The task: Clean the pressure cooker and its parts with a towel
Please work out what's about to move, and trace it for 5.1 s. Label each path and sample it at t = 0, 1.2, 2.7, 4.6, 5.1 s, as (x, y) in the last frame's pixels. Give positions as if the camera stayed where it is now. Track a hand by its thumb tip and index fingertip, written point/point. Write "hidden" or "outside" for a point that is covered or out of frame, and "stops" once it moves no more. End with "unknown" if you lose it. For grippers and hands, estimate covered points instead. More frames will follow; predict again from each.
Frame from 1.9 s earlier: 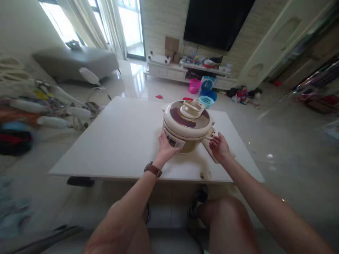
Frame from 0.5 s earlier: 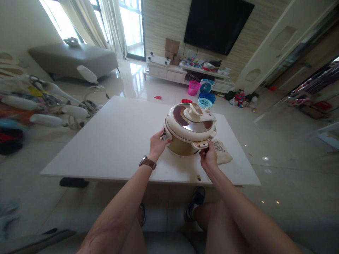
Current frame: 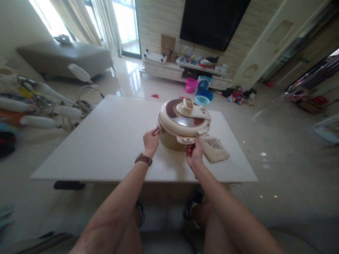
beige patterned towel: (214, 149) hidden (170, 111) (166, 143) (165, 142)
left hand: (159, 132)/(159, 127) (166, 141)/(166, 138) (179, 129)/(179, 118) (174, 146)/(171, 142) unknown

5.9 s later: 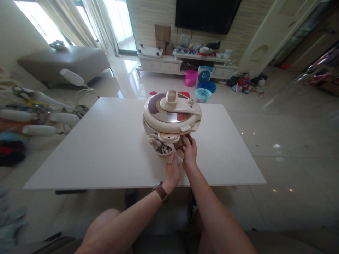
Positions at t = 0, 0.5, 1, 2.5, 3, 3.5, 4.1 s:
beige patterned towel: (164, 149) (140, 134) (148, 119) (148, 138) (140, 134) (153, 144) (167, 150)
left hand: (174, 151)/(172, 145) (149, 134)/(146, 130) (157, 130)/(152, 121) (159, 140)/(156, 135) (147, 133)/(146, 129) (163, 142)/(160, 137) (178, 152)/(176, 147)

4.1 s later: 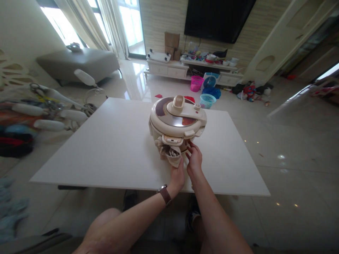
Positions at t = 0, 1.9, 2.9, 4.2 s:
beige patterned towel: (171, 153) (157, 145) (147, 133) (146, 127)
left hand: (181, 156)/(179, 151) (169, 150)/(169, 145) (152, 134)/(151, 128) (150, 130)/(149, 125)

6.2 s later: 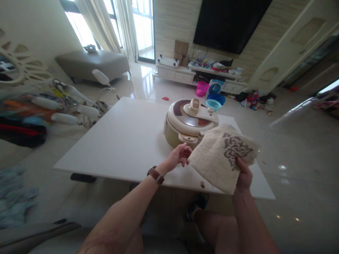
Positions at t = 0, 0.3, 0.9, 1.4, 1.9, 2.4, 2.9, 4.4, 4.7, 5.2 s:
beige patterned towel: (224, 157) (219, 114) (200, 130) (208, 146) (216, 137) (207, 144) (201, 146) (202, 147) (186, 155) (207, 147)
left hand: (189, 144)/(192, 154) (181, 153)/(182, 156) (173, 144)/(175, 142) (175, 142)/(176, 141) (180, 132)/(181, 139) (182, 132)/(181, 139) (183, 133)/(181, 140) (183, 133)/(180, 140) (183, 133)/(177, 139) (183, 133)/(176, 139)
right hand: (238, 155)/(232, 149) (205, 134)/(208, 125) (200, 149)/(203, 133) (201, 147)/(199, 147) (210, 139)/(209, 138) (200, 145)/(196, 143) (192, 149)/(190, 146) (197, 148)/(196, 146) (189, 151)/(189, 148) (209, 146)/(210, 142)

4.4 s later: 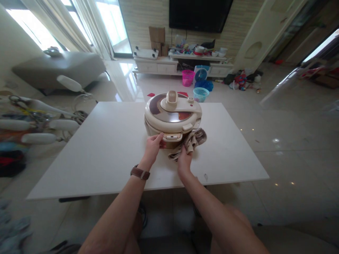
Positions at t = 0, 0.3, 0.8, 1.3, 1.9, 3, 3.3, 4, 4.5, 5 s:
beige patterned towel: (190, 143) (174, 154) (194, 142) (193, 139) (191, 142) (197, 118) (197, 119) (195, 117) (204, 129) (199, 133)
left hand: (165, 132)/(164, 140) (164, 133)/(160, 140) (164, 133)/(159, 140) (163, 133)/(160, 141) (164, 133)/(162, 141) (165, 133)/(162, 141) (165, 132)/(162, 142) (164, 133)/(161, 141) (170, 136)/(174, 143) (179, 141)/(180, 143)
right hand: (184, 144)/(184, 142) (176, 150)/(177, 145) (195, 141)/(197, 135) (191, 139)/(191, 135) (187, 141)/(188, 138) (194, 132)/(195, 127) (194, 134)/(194, 128) (192, 134)/(194, 123) (200, 132)/(200, 129) (195, 135)/(195, 132)

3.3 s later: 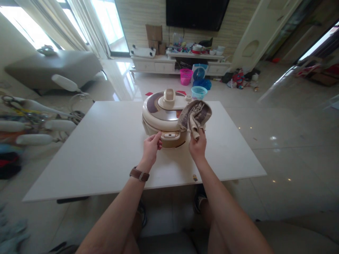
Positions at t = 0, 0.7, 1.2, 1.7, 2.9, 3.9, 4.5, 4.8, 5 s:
cream and gold pressure cooker: (169, 118) (169, 118) (169, 118) (169, 118) (170, 118) (156, 123) stops
beige patterned towel: (194, 117) (192, 115) (202, 128) (197, 131) (196, 132) (198, 133) (193, 130) stops
left hand: (163, 131)/(160, 141) (162, 132)/(159, 140) (168, 135)/(172, 141) (177, 140)/(178, 142) (176, 137)/(178, 142) (126, 131)/(132, 137) (165, 140)/(166, 143) (169, 137)/(170, 140) (169, 137)/(170, 139)
right hand: (192, 132)/(192, 126) (190, 132)/(192, 121) (198, 131)/(198, 128) (193, 133)/(193, 130) (193, 134)/(193, 131) (199, 132)/(200, 129) (192, 131)/(194, 127) stops

